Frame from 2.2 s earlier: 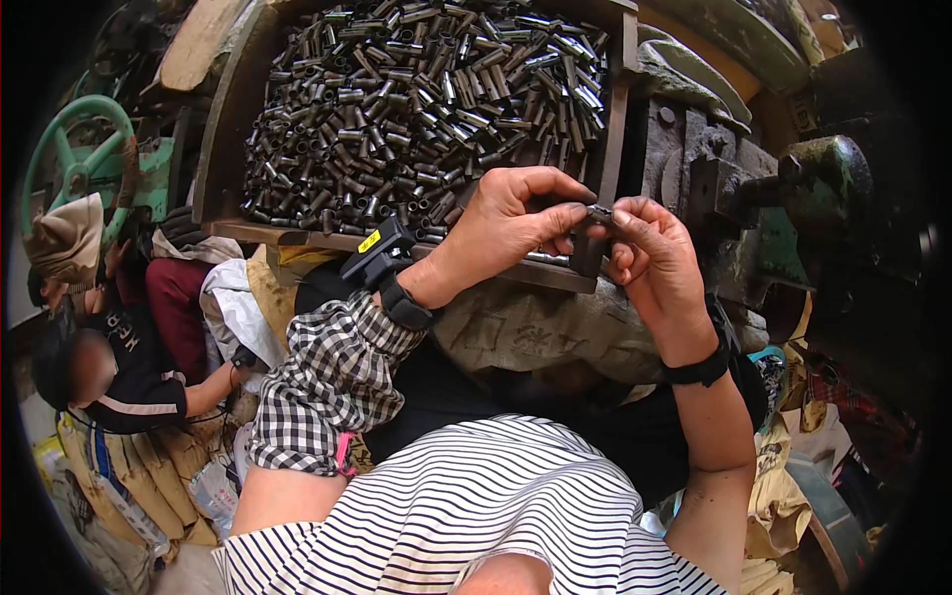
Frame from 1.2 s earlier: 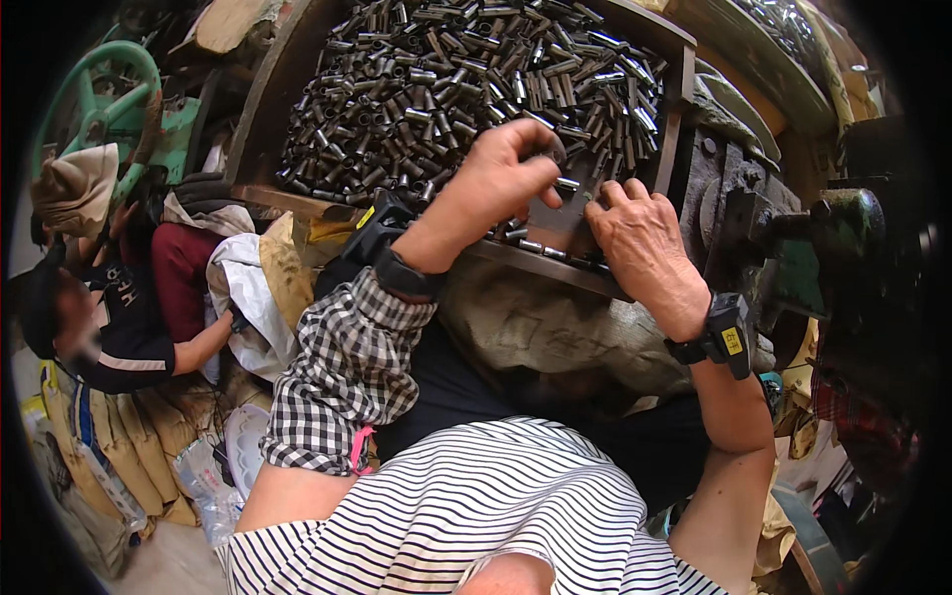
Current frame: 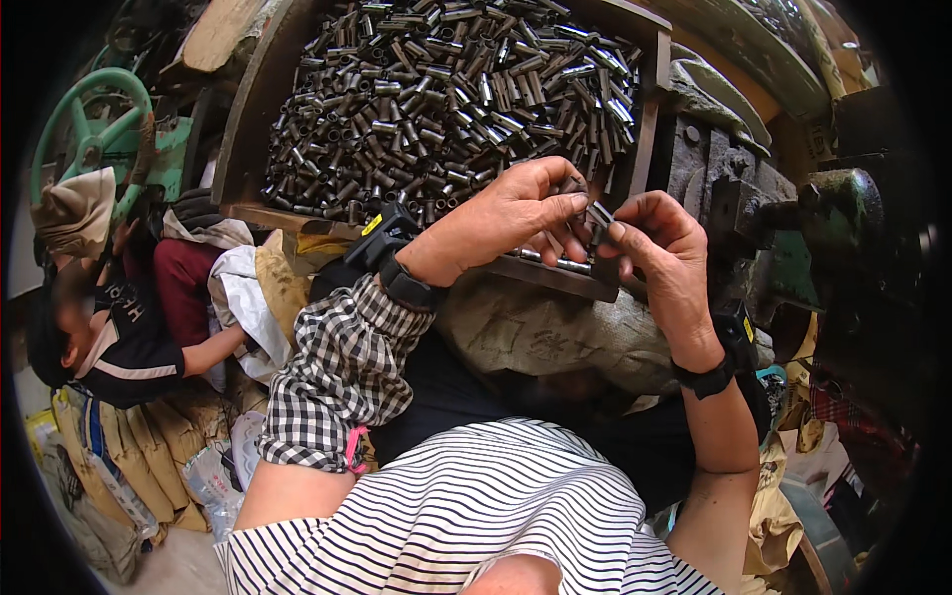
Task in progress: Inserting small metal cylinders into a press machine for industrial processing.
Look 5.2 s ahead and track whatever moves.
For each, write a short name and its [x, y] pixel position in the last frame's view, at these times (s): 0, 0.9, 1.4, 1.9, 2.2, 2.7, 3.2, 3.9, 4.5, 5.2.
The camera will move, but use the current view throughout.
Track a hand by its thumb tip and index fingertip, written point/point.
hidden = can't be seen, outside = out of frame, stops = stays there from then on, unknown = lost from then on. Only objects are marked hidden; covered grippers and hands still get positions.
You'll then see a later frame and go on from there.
small metal cylinder: [570, 187] [567, 182] [564, 179] hidden hidden hidden hidden [550, 189] [544, 178] [559, 197]
small metal cylinder: [599, 216] [611, 206] [607, 209] [603, 237] [553, 179] hidden hidden [564, 190] [562, 177] [576, 199]
small metal cylinder: hidden hidden hidden hidden hidden hidden [595, 228] [607, 226] [608, 214] [605, 234]
left hand: [588, 201]/[587, 202] [589, 194]/[595, 195] [587, 193]/[592, 197] [576, 240]/[609, 206] [553, 192]/[572, 165] [522, 195]/[521, 178] [496, 233]/[484, 214] [576, 204]/[576, 204] [578, 199]/[584, 192] [597, 228]/[594, 224]
right hand: [615, 227]/[618, 216] [639, 207]/[636, 206] [638, 209]/[633, 212] [625, 223]/[625, 222] [600, 191]/[603, 186] [590, 178]/[587, 164] [592, 243]/[612, 227] [617, 221]/[608, 197] [624, 218]/[617, 211] [619, 232]/[619, 223]

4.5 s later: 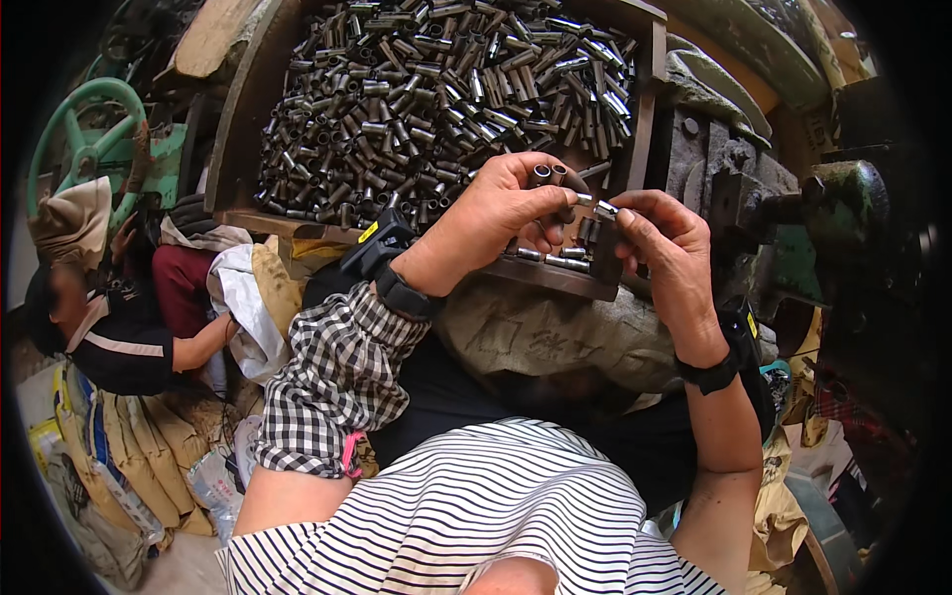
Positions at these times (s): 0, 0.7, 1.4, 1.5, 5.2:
small metal cylinder: [540, 176] [555, 195] [529, 205] [578, 198] hidden
small metal cylinder: [558, 174] [573, 197] [544, 206] [595, 197] hidden
small metal cylinder: [607, 211] [603, 232] [587, 224] [636, 225] [727, 203]
left hand: [575, 196]/[581, 189] [595, 226]/[592, 221] [558, 221]/[555, 209] [620, 223]/[614, 213] [729, 208]/[727, 198]
right hand: [624, 215]/[616, 208] [618, 230]/[618, 220] [869, 471]/[886, 474] [871, 414]/[889, 407] unknown

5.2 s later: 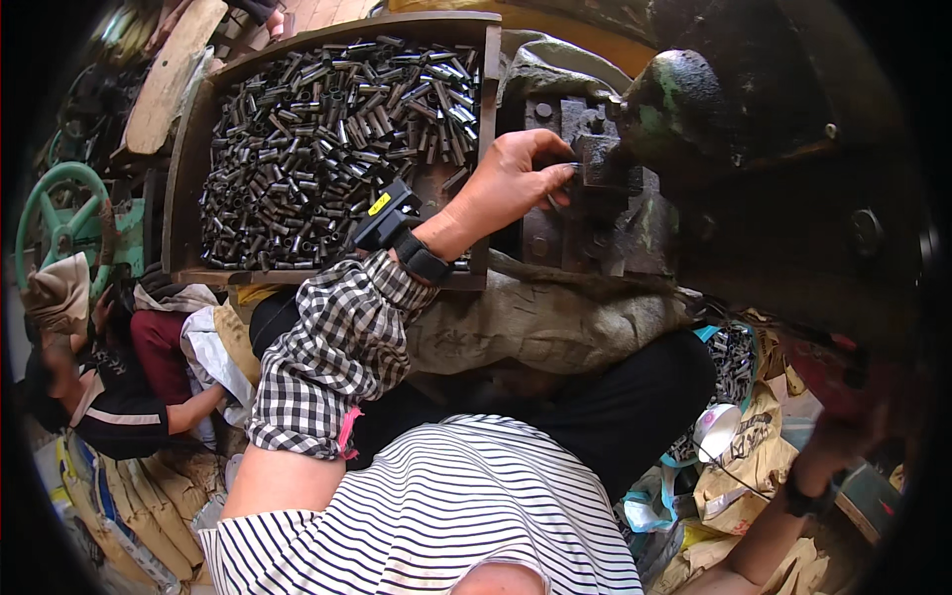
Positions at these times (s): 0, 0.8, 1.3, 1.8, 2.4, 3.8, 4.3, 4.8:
small metal cylinder: hidden hidden hidden [467, 201] [458, 211] [458, 235] hidden hidden
left hand: [575, 171]/[576, 162] [398, 203]/[399, 184] [423, 234]/[415, 218] [412, 237]/[397, 225] [424, 207]/[437, 203] [455, 236]/[456, 222] [405, 196]/[414, 189] [425, 243]/[419, 225]
right hand: [863, 393]/[879, 365] [803, 459]/[831, 451] [463, 180]/[463, 174] [471, 215]/[469, 194] [470, 211]/[466, 205] [472, 218]/[475, 239] [461, 137]/[472, 133] [445, 175]/[456, 160]

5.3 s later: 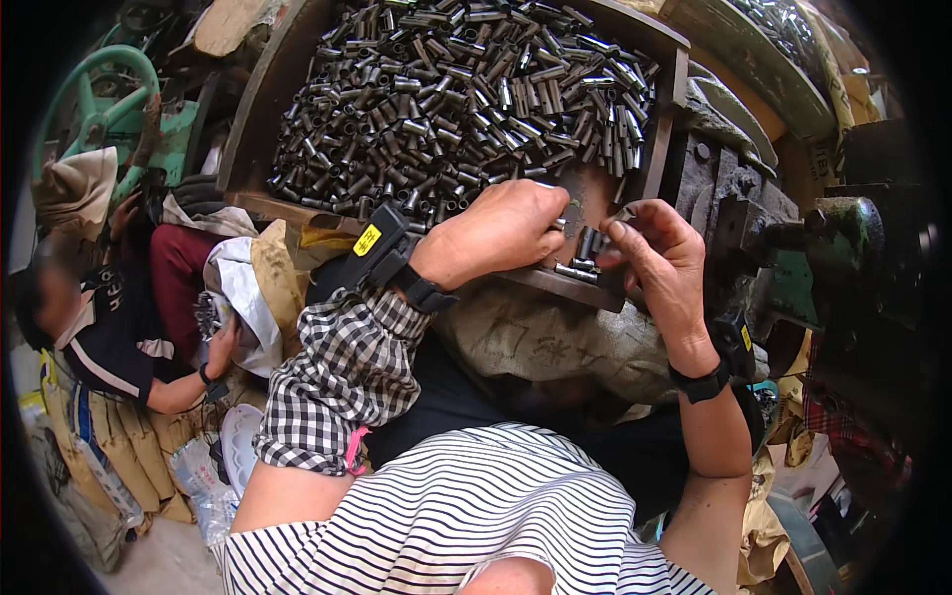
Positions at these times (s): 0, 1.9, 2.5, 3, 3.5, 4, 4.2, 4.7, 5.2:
small metal cylinder: hidden [578, 181] [588, 191] [544, 168] [501, 149] [515, 167] [520, 174] [533, 191] [555, 186]
small metal cylinder: [619, 217] [613, 220] [614, 222] [600, 234] [515, 154] [528, 172] [532, 180] [543, 197] [570, 192]
left hand: [556, 235]/[550, 218] [588, 192]/[593, 195] [597, 208]/[604, 205] [580, 237]/[606, 198] [522, 172]/[525, 155] [496, 192]/[498, 182] [497, 189]/[499, 184] [544, 200]/[540, 192] [581, 205]/[588, 203]
right hand: [616, 228]/[621, 220] [637, 220]/[626, 226] [642, 220]/[633, 226] [613, 218]/[613, 223] [619, 146]/[620, 144] [619, 229]/[629, 221] [614, 237]/[621, 225] [621, 226]/[623, 220] [639, 223]/[630, 219]

